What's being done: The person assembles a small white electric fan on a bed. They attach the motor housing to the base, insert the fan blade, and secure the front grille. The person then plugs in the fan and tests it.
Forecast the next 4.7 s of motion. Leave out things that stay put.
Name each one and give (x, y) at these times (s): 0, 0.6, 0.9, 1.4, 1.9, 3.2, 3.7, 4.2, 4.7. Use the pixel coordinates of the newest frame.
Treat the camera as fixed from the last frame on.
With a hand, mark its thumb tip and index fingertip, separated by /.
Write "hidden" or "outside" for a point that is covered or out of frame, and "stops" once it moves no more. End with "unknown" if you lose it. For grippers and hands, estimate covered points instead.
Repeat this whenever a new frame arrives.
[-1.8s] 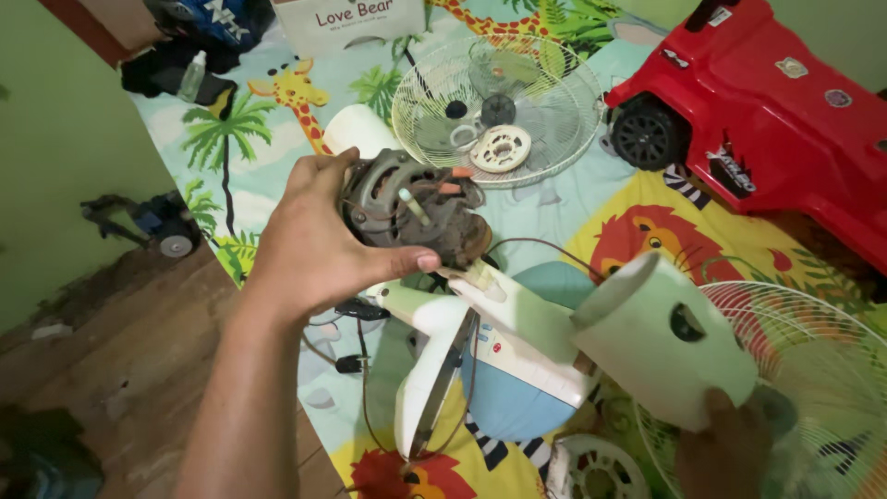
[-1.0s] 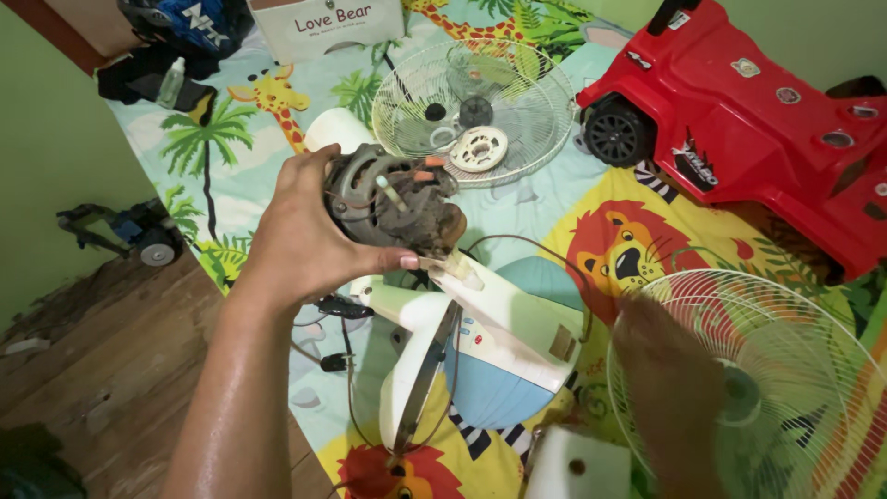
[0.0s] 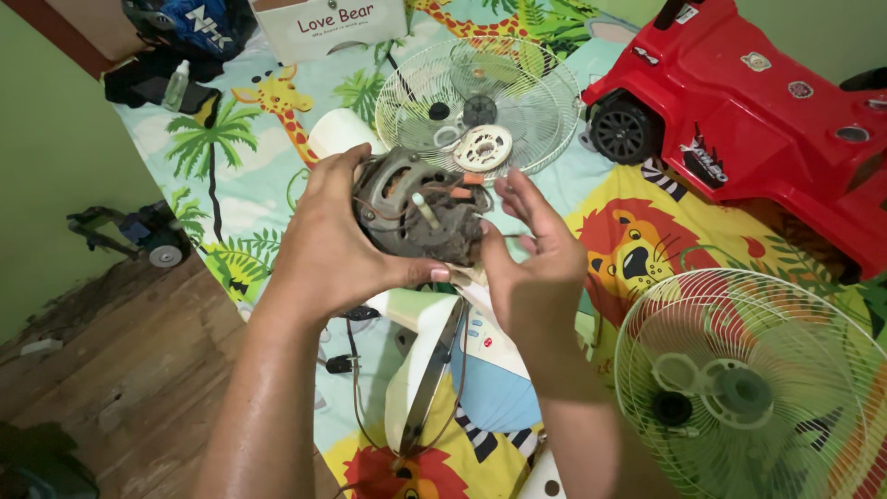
white fan body with motor and blue base: (474, 294) (475, 295) (473, 293) (473, 292) (496, 306) (550, 355) (562, 362) (557, 408) (544, 382)
white vented motor housing: (543, 481) (543, 481) (543, 481) (543, 481) (543, 481) outside outside hidden hidden
left hand: (439, 278)/(356, 151) (435, 273)/(350, 151) (432, 271)/(344, 149) (431, 274)/(347, 150) (425, 264)/(344, 153) (483, 309)/(403, 185) (498, 309)/(424, 198) (494, 306)/(400, 173) (464, 307)/(377, 164)
right hand: (486, 226)/(519, 167) (487, 230)/(526, 176) (476, 244)/(512, 181) (476, 233)/(505, 179) (571, 450)/(577, 363) outside/(561, 440) outside/(581, 427) outside (703, 341)/(879, 228)

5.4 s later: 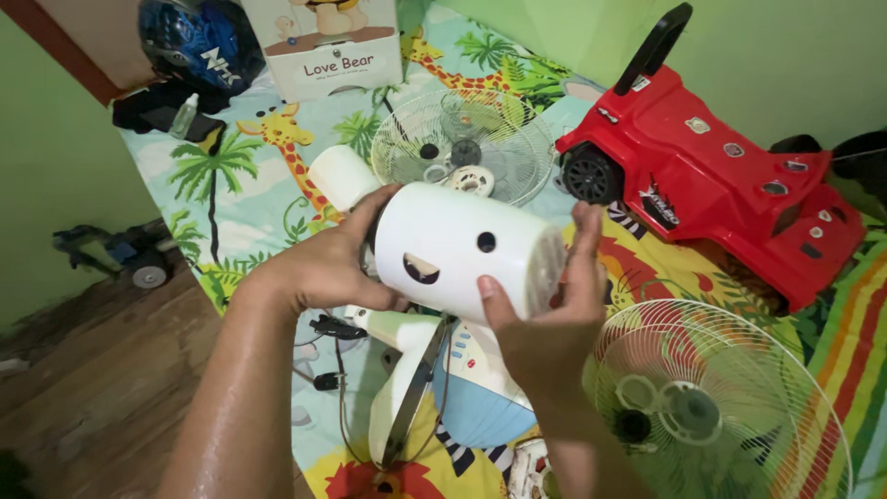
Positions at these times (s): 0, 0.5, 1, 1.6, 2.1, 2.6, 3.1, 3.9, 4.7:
white fan body with motor and blue base: (478, 353) (473, 356) (490, 331) (482, 304) (467, 339) (465, 340) (463, 340) (471, 344) (482, 336)
white vented motor housing: (464, 254) (438, 246) (423, 238) (425, 237) (411, 235) (399, 235) (403, 239) (408, 243) (423, 238)
left hand: (391, 305)/(395, 185) (407, 239)/(400, 201) (365, 213)/(366, 189) (333, 218)/(347, 200) (343, 219)/(342, 192) (338, 208)/(343, 188) (341, 210)/(344, 192) (331, 205)/(347, 196) (385, 300)/(361, 200)
right hand: (489, 284)/(600, 213) (460, 285)/(559, 203) (516, 260)/(518, 240) (467, 264)/(468, 255) (469, 260)/(466, 252) (461, 258)/(465, 248) (467, 264)/(474, 255) (467, 266)/(474, 260) (492, 263)/(503, 255)

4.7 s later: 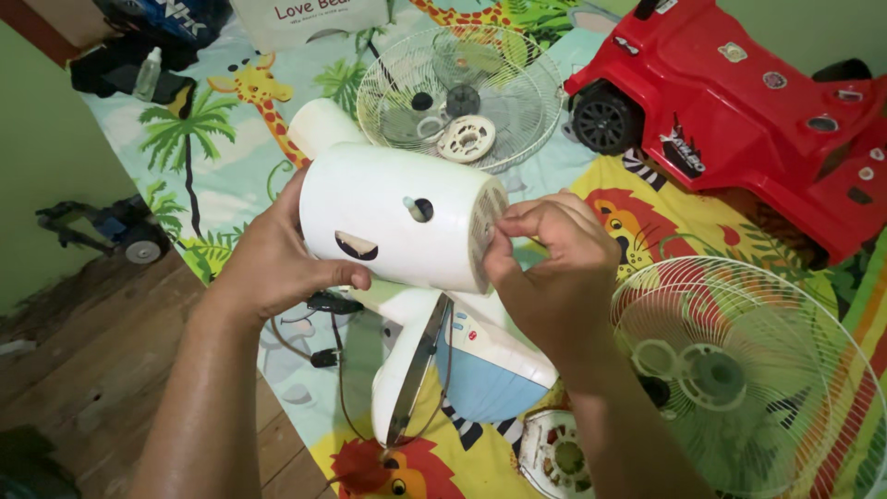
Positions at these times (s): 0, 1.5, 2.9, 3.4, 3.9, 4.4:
white fan body with motor and blue base: (488, 322) (441, 284) (629, 420) (701, 483) (695, 468) (676, 450)
white vented motor housing: (399, 218) (321, 221) (395, 366) (435, 472) outside (469, 494)
left hand: (371, 286)/(336, 165) (236, 211)/(268, 195) (317, 369)/(351, 349) (361, 487)/(359, 442) outside/(457, 457) outside/(452, 454)
right hand: (498, 237)/(512, 227) (460, 223)/(461, 212) (495, 422)/(503, 370) outside/(560, 432) outside/(582, 442) (588, 488)/(563, 422)

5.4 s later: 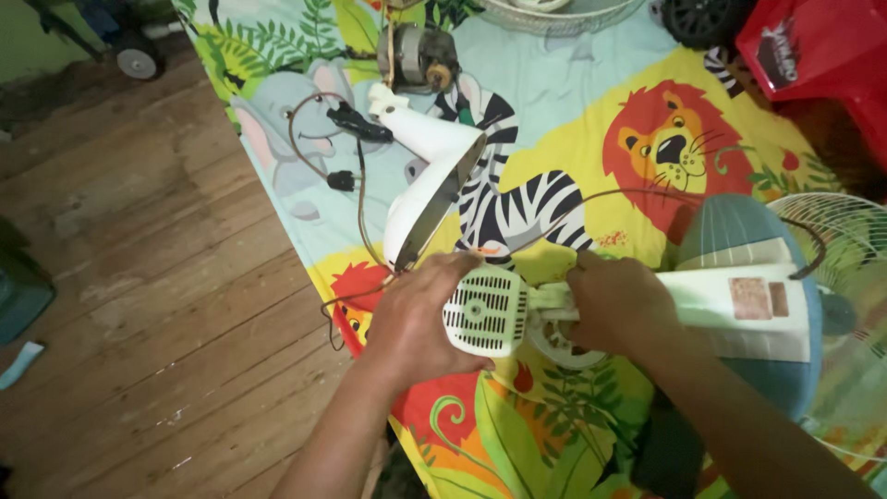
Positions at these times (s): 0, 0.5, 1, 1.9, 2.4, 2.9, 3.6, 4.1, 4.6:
white fan body with motor and blue base: (693, 298) (697, 279) (692, 290) (693, 292) (693, 293) (689, 293) (698, 296) (695, 299) (668, 291)
white vented motor housing: (478, 308) (476, 307) (437, 292) (466, 311) (463, 310) (461, 308) (467, 305) stops
left hand: (487, 365)/(477, 257) (482, 352)/(472, 259) (452, 355)/(417, 243) (476, 366)/(451, 271) (467, 376)/(450, 282) (475, 371)/(449, 271) (481, 362)/(454, 262) (486, 363)/(452, 262) (484, 360)/(437, 264)
right hand: (569, 335)/(585, 295) (570, 330)/(587, 285) (571, 326)/(576, 284) (572, 328)/(579, 287) (574, 329)/(579, 286) (573, 332)/(576, 288) (576, 334)/(575, 280) (579, 336)/(577, 286) (535, 308)/(519, 298)

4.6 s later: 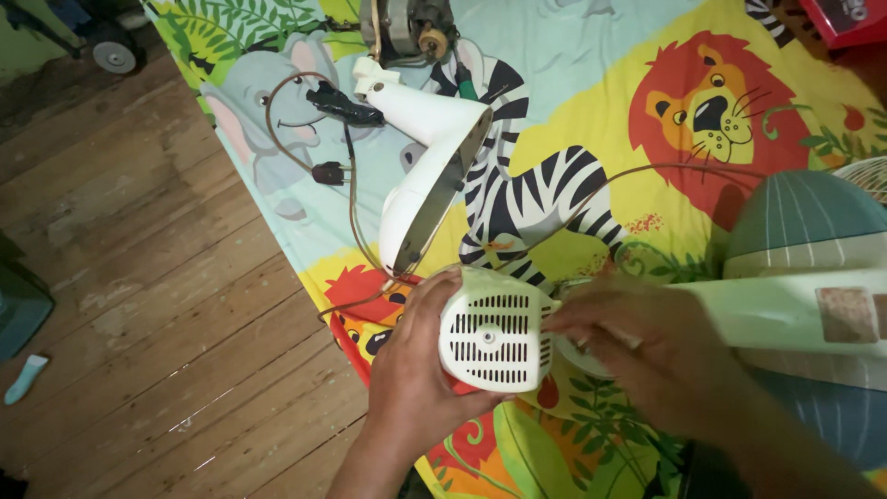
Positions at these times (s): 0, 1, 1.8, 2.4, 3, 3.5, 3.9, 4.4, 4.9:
white fan body with motor and blue base: (748, 313) (723, 310) (715, 312) (725, 312) (715, 311) (744, 310) (757, 321) (763, 313) (767, 310)
white vented motor housing: (493, 330) (483, 329) (471, 329) (477, 327) (483, 326) (489, 328) (507, 329) (506, 334) (512, 336)
left hand: (511, 391)/(451, 278) (511, 386)/(451, 278) (427, 340)/(436, 368) (426, 338)/(440, 361) (431, 338)/(442, 361) (429, 345)/(440, 364) (531, 403)/(464, 260) (532, 392)/(496, 283) (528, 403)/(498, 294)
right hand: (576, 335)/(554, 322) (505, 355)/(492, 339) (505, 350)/(498, 333) (510, 342)/(512, 332) (513, 391)/(515, 265) (575, 366)/(580, 264) (589, 347)/(578, 290) (592, 342)/(576, 283) (594, 345)/(580, 282)

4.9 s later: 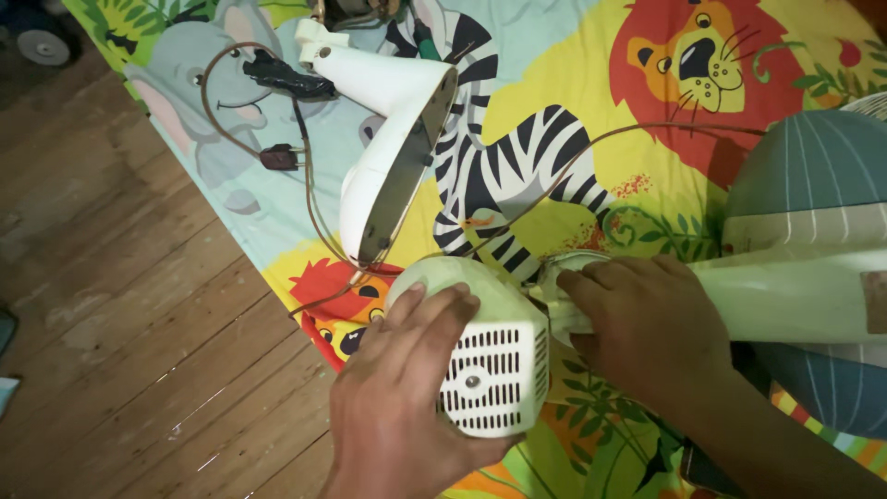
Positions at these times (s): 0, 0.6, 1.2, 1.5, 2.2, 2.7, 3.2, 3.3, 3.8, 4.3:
white fan body with motor and blue base: (762, 298) (763, 294) (744, 298) (742, 299) (743, 303) (745, 307) (751, 309) stops
white vented motor housing: (482, 347) (470, 351) (465, 352) (471, 352) (472, 355) (476, 358) (475, 372) (476, 371) (481, 382) (480, 369)
left hand: (504, 419)/(463, 302) (508, 429)/(437, 314) (502, 433)/(435, 301) (505, 426)/(443, 303) (511, 423)/(451, 312) (512, 422)/(455, 316) (455, 397)/(452, 332) (451, 407)/(448, 343) (416, 399)/(407, 379) (450, 411)/(442, 359)
right hand: (576, 344)/(559, 276) (579, 344)/(561, 276) (580, 341)/(565, 282) (579, 338)/(568, 282) (580, 346)/(572, 284) (581, 352)/(573, 286) (596, 369)/(583, 293) (597, 365)/(585, 288) (592, 368)/(583, 296) (591, 367)/(583, 297)

